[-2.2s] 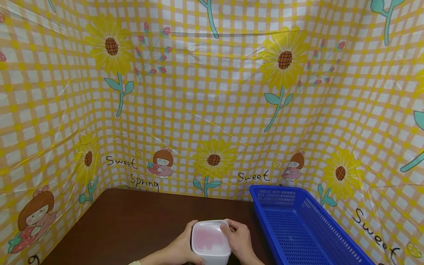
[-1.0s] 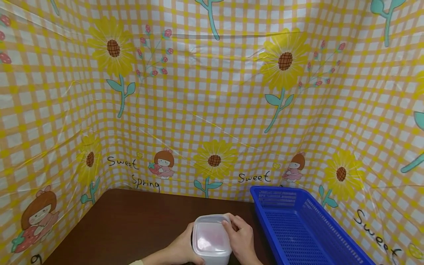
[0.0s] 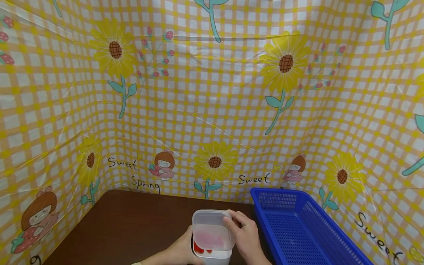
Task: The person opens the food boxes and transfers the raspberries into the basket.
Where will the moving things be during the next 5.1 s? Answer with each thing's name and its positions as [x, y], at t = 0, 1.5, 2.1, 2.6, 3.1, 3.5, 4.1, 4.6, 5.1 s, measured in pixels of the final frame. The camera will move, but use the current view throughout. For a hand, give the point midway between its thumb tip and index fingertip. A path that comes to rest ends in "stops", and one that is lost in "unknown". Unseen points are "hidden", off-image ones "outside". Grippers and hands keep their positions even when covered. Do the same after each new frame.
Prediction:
translucent plastic lid: [213, 230] [206, 207] [204, 211] [206, 212] [208, 215] stops
right hand: [234, 212] [224, 202] [222, 215] [229, 218] [232, 222] [230, 220] stops

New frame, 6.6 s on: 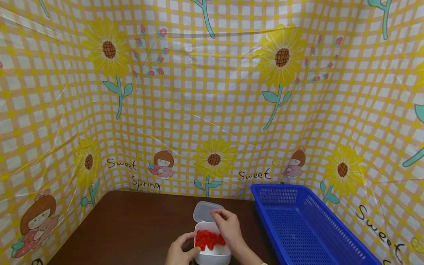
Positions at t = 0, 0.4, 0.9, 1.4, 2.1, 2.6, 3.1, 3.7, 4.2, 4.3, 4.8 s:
right hand: [223, 211] [218, 215] [213, 224] [211, 228] [212, 231] [211, 230] [211, 233] [209, 234] stops

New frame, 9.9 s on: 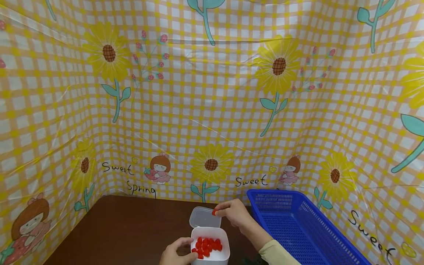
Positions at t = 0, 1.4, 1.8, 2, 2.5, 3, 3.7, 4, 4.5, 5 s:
red raspberry: [214, 213] [254, 193] [265, 195] [269, 198] [275, 205] [278, 211] hidden hidden hidden hidden
right hand: [226, 211] [266, 191] [275, 193] [279, 196] [286, 205] [291, 209] [288, 205] [277, 201] [260, 200] [243, 208]

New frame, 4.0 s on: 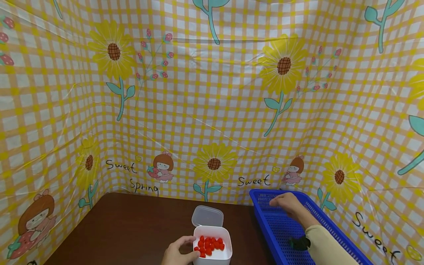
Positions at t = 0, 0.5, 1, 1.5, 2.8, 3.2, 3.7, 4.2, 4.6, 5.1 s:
right hand: [280, 202] [263, 200] [246, 208] [234, 217] [210, 236] [209, 240] [208, 244] [207, 248] stops

